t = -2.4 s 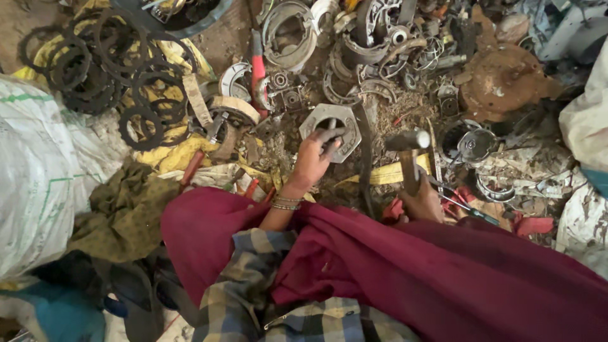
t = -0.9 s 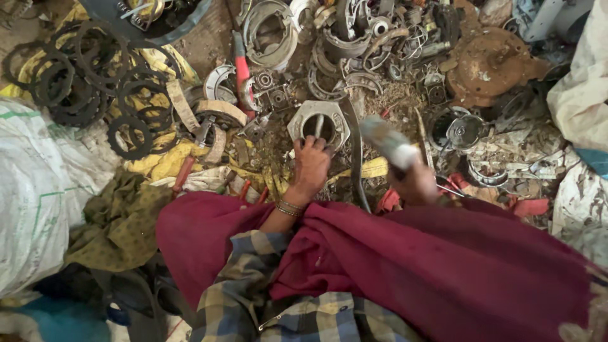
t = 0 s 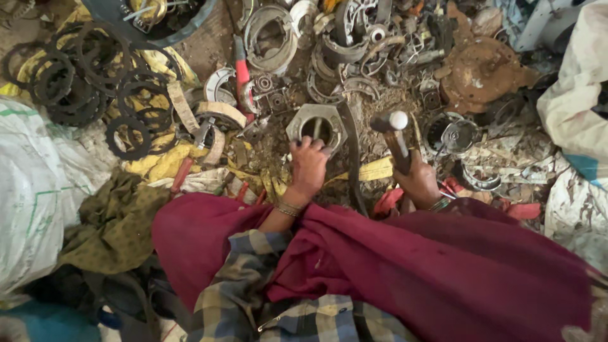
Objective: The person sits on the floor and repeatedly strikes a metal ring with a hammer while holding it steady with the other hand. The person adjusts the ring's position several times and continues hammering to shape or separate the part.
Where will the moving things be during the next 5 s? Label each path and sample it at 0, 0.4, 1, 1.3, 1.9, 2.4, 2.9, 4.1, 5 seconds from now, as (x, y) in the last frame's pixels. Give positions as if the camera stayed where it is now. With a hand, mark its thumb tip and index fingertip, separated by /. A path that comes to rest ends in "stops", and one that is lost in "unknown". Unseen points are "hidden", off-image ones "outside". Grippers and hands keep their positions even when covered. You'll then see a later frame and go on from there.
steel-headed hammer: (396, 141) (408, 139) (410, 147) stops
long curved metal blade: (354, 154) (354, 154) (350, 150) (359, 147) (345, 145) (350, 137) (369, 118) (387, 144) (384, 133)
left hand: (324, 157)/(329, 152) (323, 145)/(322, 138) (324, 150)/(322, 140) (323, 154)/(321, 139) (320, 158)/(323, 145) (317, 156)/(323, 144) (319, 155)/(323, 143) (321, 157)/(324, 147) (326, 156)/(327, 147)
right hand: (394, 170)/(408, 160) (411, 166)/(424, 151) (350, 196)/(355, 182) (361, 190)/(365, 175) (367, 182)/(372, 172) (371, 178)/(376, 167) (377, 170)/(387, 162) stops

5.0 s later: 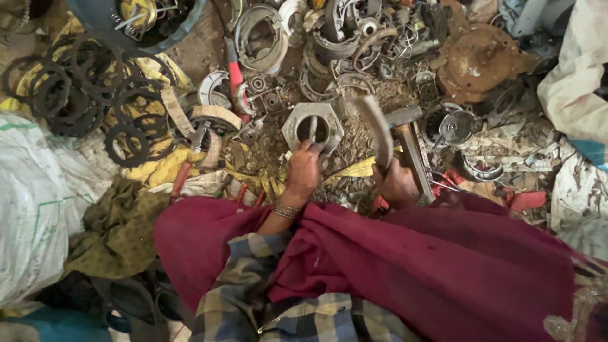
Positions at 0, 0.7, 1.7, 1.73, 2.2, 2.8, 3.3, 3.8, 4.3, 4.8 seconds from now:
long curved metal blade: (380, 131) (358, 116) (364, 120) (371, 128) (383, 123) (340, 141) (343, 132) (343, 130) (354, 120) (343, 115)
right hand: (373, 168)/(385, 162) (372, 167)/(382, 164) (377, 165)/(386, 154) (378, 165)/(386, 154) (380, 163)/(392, 160) (369, 173)/(372, 168) (371, 166)/(375, 163) (367, 168)/(371, 164) (364, 168)/(377, 163) (361, 167)/(370, 162)

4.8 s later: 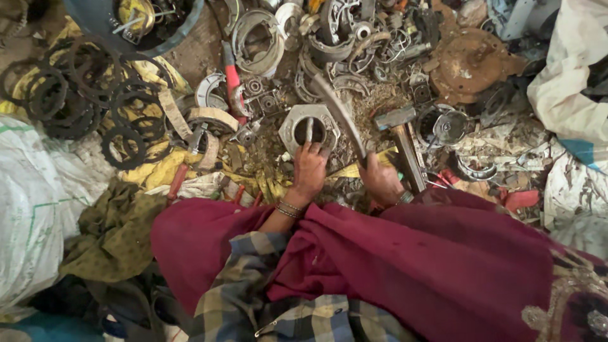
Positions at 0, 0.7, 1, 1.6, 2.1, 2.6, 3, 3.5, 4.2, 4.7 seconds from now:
long curved metal blade: (343, 115) (335, 122) (362, 114) (347, 123) (341, 135) (342, 135) (344, 135) (345, 131) (391, 143) (354, 138)
small dark curved metal part: (324, 150) (326, 149) (325, 152) (321, 147) (312, 146) (310, 147) (318, 153) stops
left hand: (323, 160)/(327, 152) (328, 158)/(329, 153) (326, 158)/(328, 150) (330, 153)/(329, 145) (323, 150)/(317, 142) (320, 149)/(316, 142) (322, 156)/(319, 144) (322, 156)/(320, 146) (323, 160)/(321, 148) (323, 159)/(322, 153)
right hand: (361, 166)/(370, 162) (364, 163)/(368, 158) (365, 162)/(376, 157) (365, 161)/(372, 155) (368, 168)/(373, 160) (374, 177)/(376, 171) (370, 181)/(376, 172) (373, 175)/(381, 169) (377, 166)/(386, 166) (377, 172)/(386, 168)

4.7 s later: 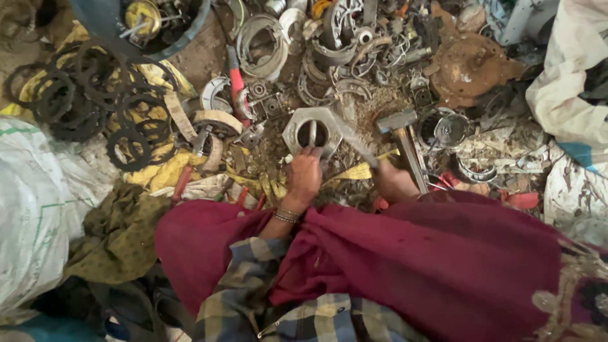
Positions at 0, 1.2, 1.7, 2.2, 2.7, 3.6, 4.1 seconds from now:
long curved metal blade: (353, 140) (356, 117) (342, 122) (344, 132) (348, 130) (359, 139) (360, 139)
left hand: (323, 160)/(322, 154) (320, 164)/(320, 153) (326, 166)/(319, 154) (330, 166)/(318, 155) (329, 167)/(319, 152) (322, 158)/(325, 147) (335, 158)/(334, 144)
right hand: (376, 173)/(385, 169) (376, 165)/(384, 158) (373, 166)/(378, 158) (371, 171)/(377, 165) (374, 177)/(380, 170) (375, 184)/(383, 174) (375, 183)/(383, 175)

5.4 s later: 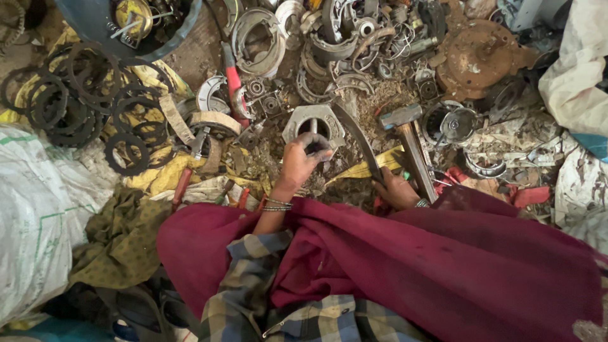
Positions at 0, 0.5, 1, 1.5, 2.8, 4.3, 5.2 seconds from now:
long curved metal blade: (359, 137) (360, 138) (359, 137) (359, 137) (393, 137) (370, 143) (358, 136)
left hand: (332, 153)/(326, 144) (330, 157)/(328, 146) (315, 142)/(320, 136) (317, 145)/(317, 139) (336, 156)/(335, 154) (324, 149)/(324, 145) (319, 147)/(320, 145)
right hand: (375, 184)/(382, 173) (375, 183)/(381, 172) (375, 183)/(380, 172) (375, 180)/(382, 169) (387, 171)/(400, 166) (381, 171)/(386, 168) (378, 174)/(384, 168)

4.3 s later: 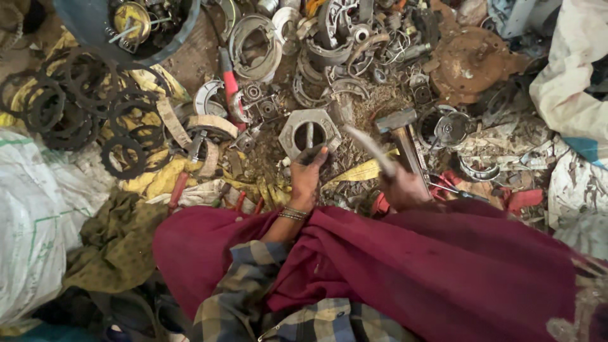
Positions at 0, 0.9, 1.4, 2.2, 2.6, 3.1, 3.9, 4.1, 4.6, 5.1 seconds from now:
long curved metal blade: (371, 147) (359, 140) (355, 152) (355, 140) (359, 136) (361, 125) (353, 116) (366, 124) (340, 129) (341, 125)
small dark curved metal part: (313, 154) (310, 153) (309, 151) (317, 151) (327, 157) stops
left hand: (325, 151)/(326, 148) (321, 150)/(321, 148) (320, 148)/(321, 142) (330, 161)/(328, 150) (333, 166)/(333, 154) stops
right hand: (381, 175)/(387, 172) (379, 178)/(384, 172) (378, 182)/(384, 171) (371, 186)/(379, 177) (370, 178)/(378, 168) (372, 172)/(383, 169) (369, 167)/(378, 160) (372, 162)/(380, 160) (365, 168)/(376, 154) (361, 171)/(367, 163)

